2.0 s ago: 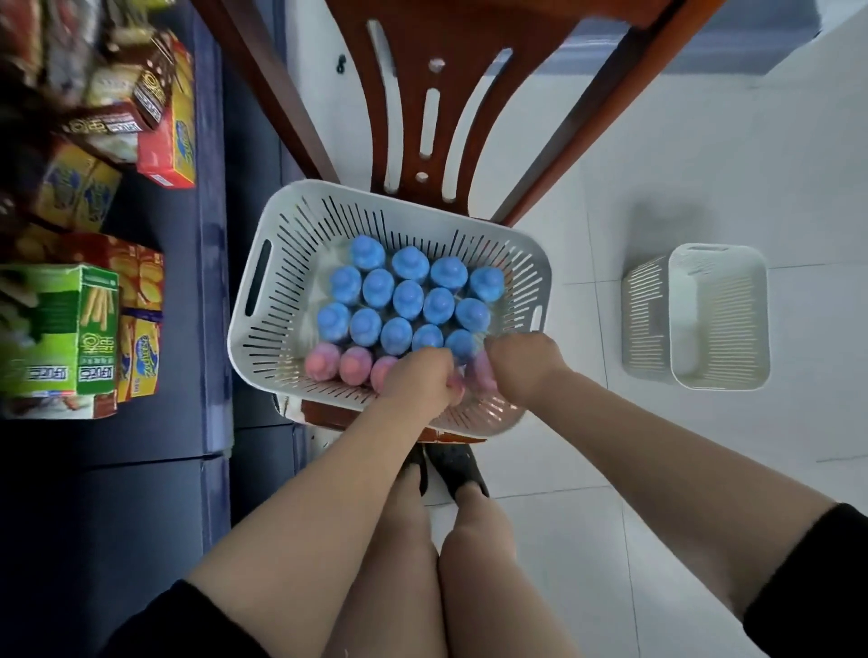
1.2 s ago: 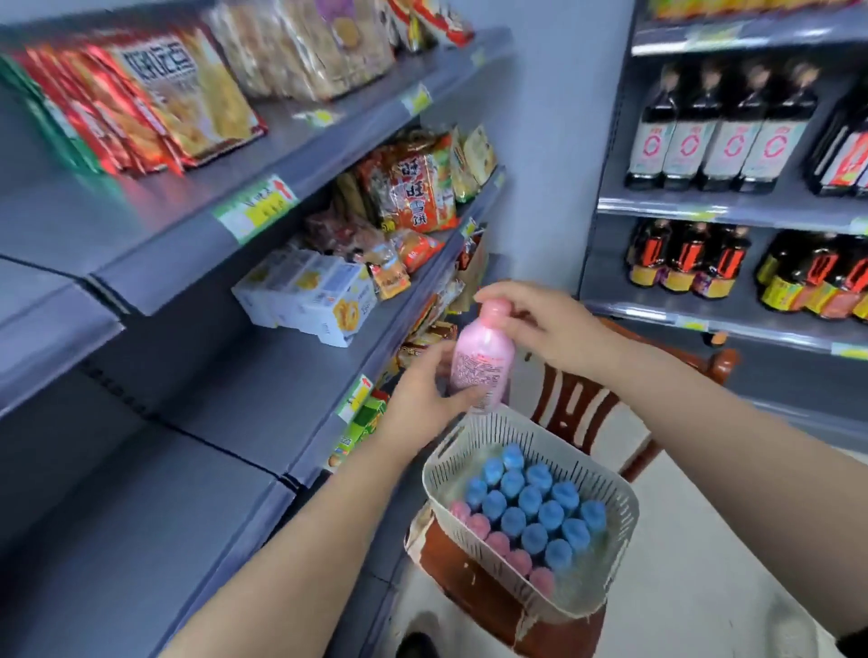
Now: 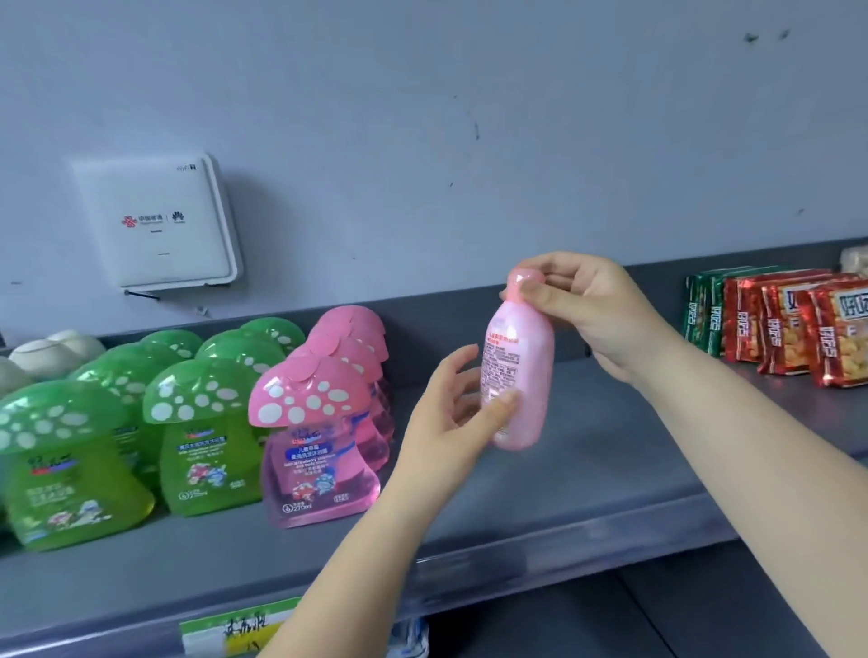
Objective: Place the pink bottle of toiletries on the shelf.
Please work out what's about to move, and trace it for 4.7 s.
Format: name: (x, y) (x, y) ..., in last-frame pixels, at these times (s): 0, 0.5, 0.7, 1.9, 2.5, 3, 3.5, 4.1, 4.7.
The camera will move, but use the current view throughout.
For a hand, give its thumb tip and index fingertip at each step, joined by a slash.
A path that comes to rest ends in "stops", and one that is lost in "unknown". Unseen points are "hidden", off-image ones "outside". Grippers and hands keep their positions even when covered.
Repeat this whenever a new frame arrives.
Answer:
small pink toiletry bottle: (517, 361) (475, 332) (491, 329) (417, 337) (419, 339) stops
left hand: (525, 399)/(493, 347) (504, 360)/(478, 327) (510, 357)/(484, 320) (412, 357)/(415, 352) (418, 352)/(420, 346) (460, 325)/(458, 314) (842, 421)/(822, 417) outside outside
right hand: (518, 286)/(510, 281) (472, 300)/(483, 276) (491, 328)/(485, 301) (407, 339)/(429, 323) (404, 345)/(431, 332) (497, 297)/(500, 293) outside outside outside

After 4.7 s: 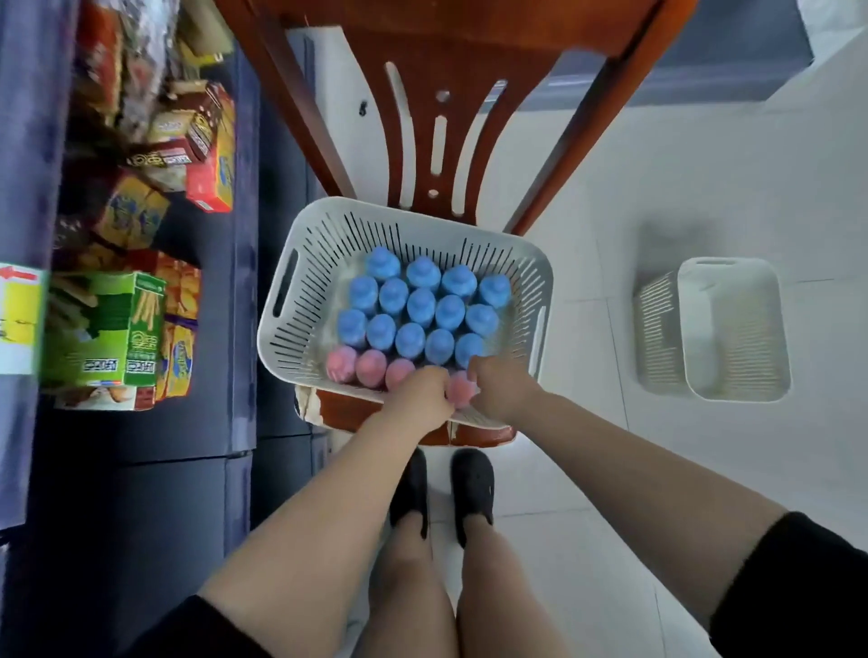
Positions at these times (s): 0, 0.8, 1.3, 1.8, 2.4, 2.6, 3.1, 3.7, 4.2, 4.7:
small pink toiletry bottle: (461, 389) (463, 370) (369, 216) hidden hidden hidden hidden hidden hidden hidden
left hand: (451, 392)/(448, 396) (465, 377)/(456, 362) (402, 277)/(350, 195) unknown
right hand: (472, 390)/(472, 379) (465, 359)/(478, 361) (295, 65)/(445, 113) unknown

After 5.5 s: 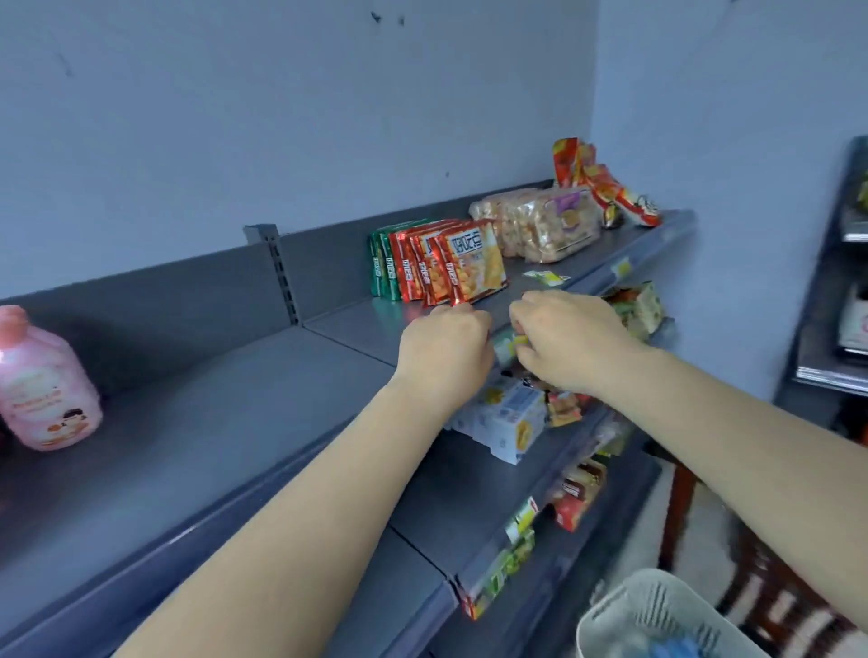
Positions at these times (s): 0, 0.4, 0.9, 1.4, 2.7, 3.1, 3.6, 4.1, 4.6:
small pink toiletry bottle: hidden outside outside outside (757, 556) (684, 400) (423, 325) (126, 371) (71, 363)
left hand: (483, 325)/(480, 323) (711, 463)/(695, 459) outside outside (758, 562)/(748, 527) (693, 397)/(673, 367) (433, 310)/(411, 287) (126, 356)/(111, 326) (67, 371)/(92, 345)
right hand: (508, 330)/(513, 317) (746, 473)/(750, 463) outside outside (750, 512)/(777, 534) (675, 334)/(693, 360) (403, 262)/(401, 251) (79, 297)/(78, 295) (33, 270)/outside

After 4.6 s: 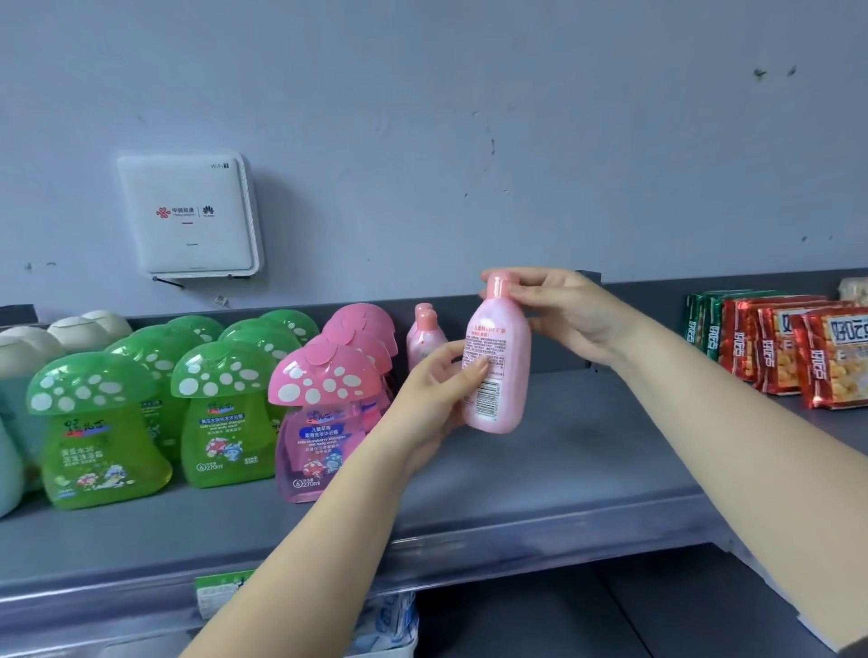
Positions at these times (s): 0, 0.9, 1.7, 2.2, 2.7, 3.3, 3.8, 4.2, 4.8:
small pink toiletry bottle: (496, 355) (455, 348) (435, 366) (435, 358) stops
left hand: (496, 361)/(495, 345) (471, 357)/(455, 337) (430, 388)/(421, 380) (459, 371)/(452, 345) (661, 395)/(652, 394) outside outside outside outside
right hand: (499, 287)/(480, 280) (457, 340)/(456, 327) (425, 368)/(441, 351) (480, 330)/(472, 320) (709, 406)/(714, 397) outside outside outside outside

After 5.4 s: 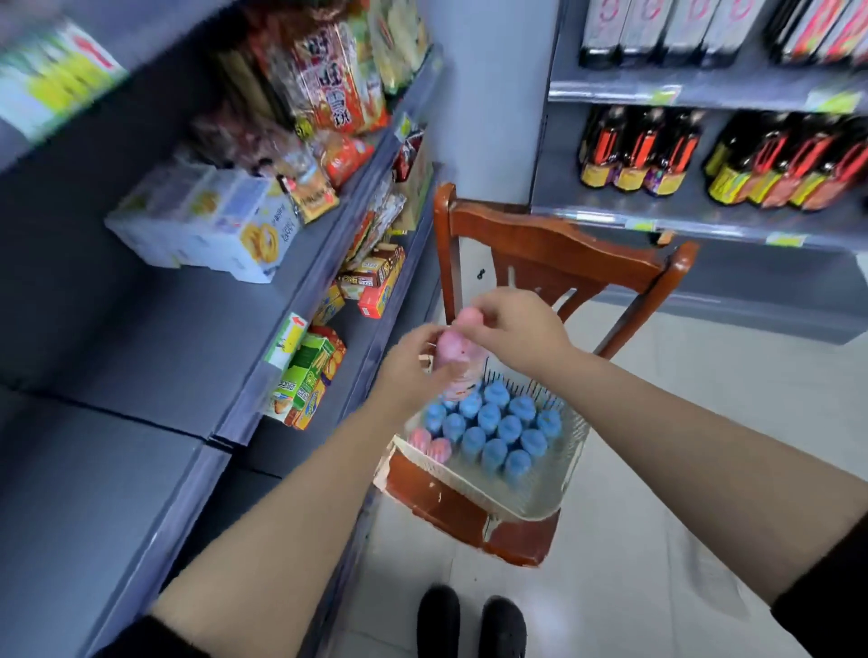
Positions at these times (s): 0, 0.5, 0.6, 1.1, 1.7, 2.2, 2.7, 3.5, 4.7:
small pink toiletry bottle: (460, 353) (247, 250) (70, 230) hidden hidden hidden hidden hidden hidden
left hand: (467, 367)/(452, 335) (246, 236)/(229, 203) (65, 211)/(36, 162) unknown
right hand: (454, 316)/(469, 331) (229, 165)/(236, 141) (143, 242)/(103, 161) unknown

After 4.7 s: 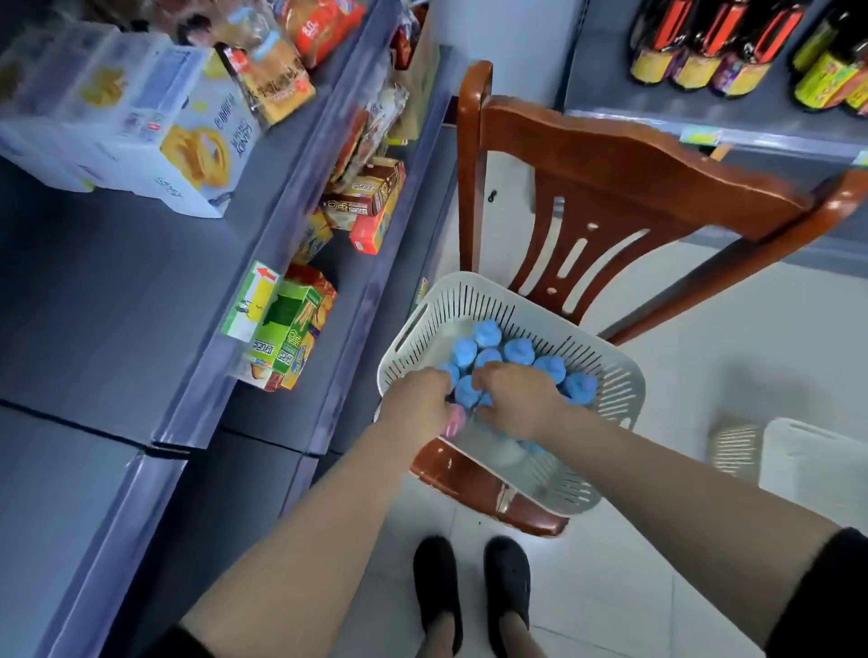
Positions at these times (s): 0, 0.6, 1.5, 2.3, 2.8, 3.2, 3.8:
small pink toiletry bottle: (453, 421) (451, 416) (460, 339) hidden hidden hidden hidden
left hand: (447, 411)/(444, 406) (445, 409)/(441, 406) (463, 369)/(447, 332) unknown
right hand: (477, 395)/(477, 377) (455, 410)/(449, 408) (440, 326)/(465, 306) unknown

